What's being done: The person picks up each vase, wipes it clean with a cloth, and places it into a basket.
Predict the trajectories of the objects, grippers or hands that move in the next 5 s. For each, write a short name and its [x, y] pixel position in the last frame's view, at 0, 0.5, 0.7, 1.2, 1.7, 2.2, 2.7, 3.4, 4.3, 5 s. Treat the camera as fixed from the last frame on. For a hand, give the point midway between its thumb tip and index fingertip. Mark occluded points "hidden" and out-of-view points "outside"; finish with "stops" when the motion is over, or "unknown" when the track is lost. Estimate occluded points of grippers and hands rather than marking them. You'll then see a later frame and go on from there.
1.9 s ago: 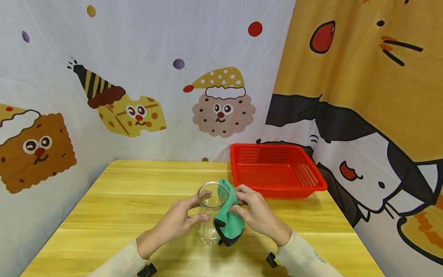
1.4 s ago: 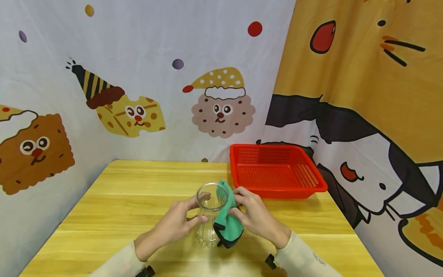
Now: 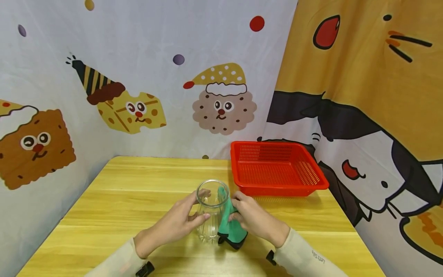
green cloth with black edging: [233, 222] [234, 226] [234, 228] [235, 230] [235, 230] [235, 231] [235, 231] [234, 225] [231, 216] [230, 212]
right hand: [228, 215] [231, 222] [230, 224] [231, 228] [230, 227] [231, 227] [233, 227] [229, 219] [227, 206] [227, 201]

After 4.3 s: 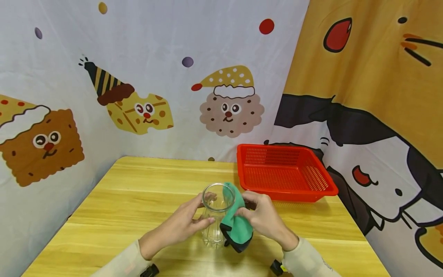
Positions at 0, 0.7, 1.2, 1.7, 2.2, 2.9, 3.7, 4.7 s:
green cloth with black edging: [237, 219] [236, 216] [236, 217] [235, 219] [237, 224] [239, 230] [241, 237] [241, 238]
right hand: [233, 209] [234, 204] [233, 208] [232, 213] [232, 219] [235, 226] [236, 234] [240, 233]

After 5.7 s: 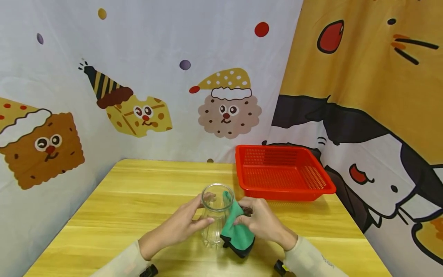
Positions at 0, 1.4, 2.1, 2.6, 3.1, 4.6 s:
green cloth with black edging: [237, 228] [235, 214] [234, 214] [233, 216] [234, 218] [237, 230]
right hand: [232, 220] [235, 205] [234, 207] [233, 209] [231, 212] [234, 224]

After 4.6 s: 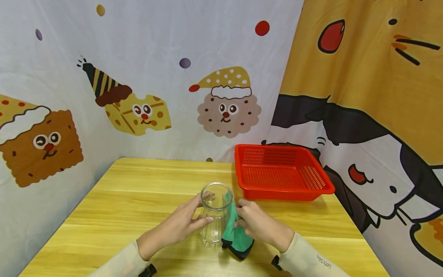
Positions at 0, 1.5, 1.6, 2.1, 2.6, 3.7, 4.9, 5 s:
green cloth with black edging: [236, 230] [239, 237] [239, 237] [239, 235] [238, 229] [237, 214] [242, 215] [242, 215]
right hand: [233, 224] [237, 230] [237, 231] [236, 229] [233, 223] [234, 205] [241, 208] [241, 208]

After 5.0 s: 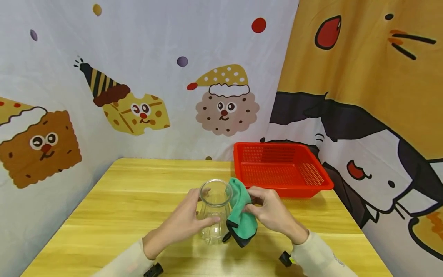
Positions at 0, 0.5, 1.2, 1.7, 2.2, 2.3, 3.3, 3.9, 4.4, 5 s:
green cloth with black edging: [242, 212] [239, 212] [236, 212] [233, 212] [233, 216] [233, 216] [237, 232] stops
right hand: [240, 206] [237, 206] [234, 203] [231, 207] [231, 209] [231, 211] [236, 230] [236, 231] [237, 229] [238, 225]

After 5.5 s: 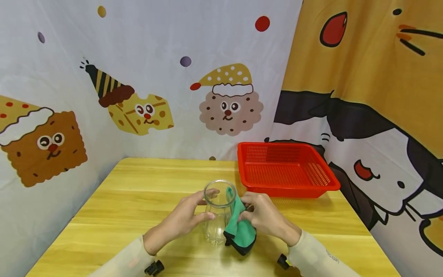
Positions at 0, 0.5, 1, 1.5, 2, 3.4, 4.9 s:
green cloth with black edging: [240, 224] [238, 217] [238, 211] [237, 211] [237, 211] [239, 224] [243, 234]
right hand: [236, 216] [235, 208] [238, 202] [236, 203] [236, 205] [236, 218] [238, 230]

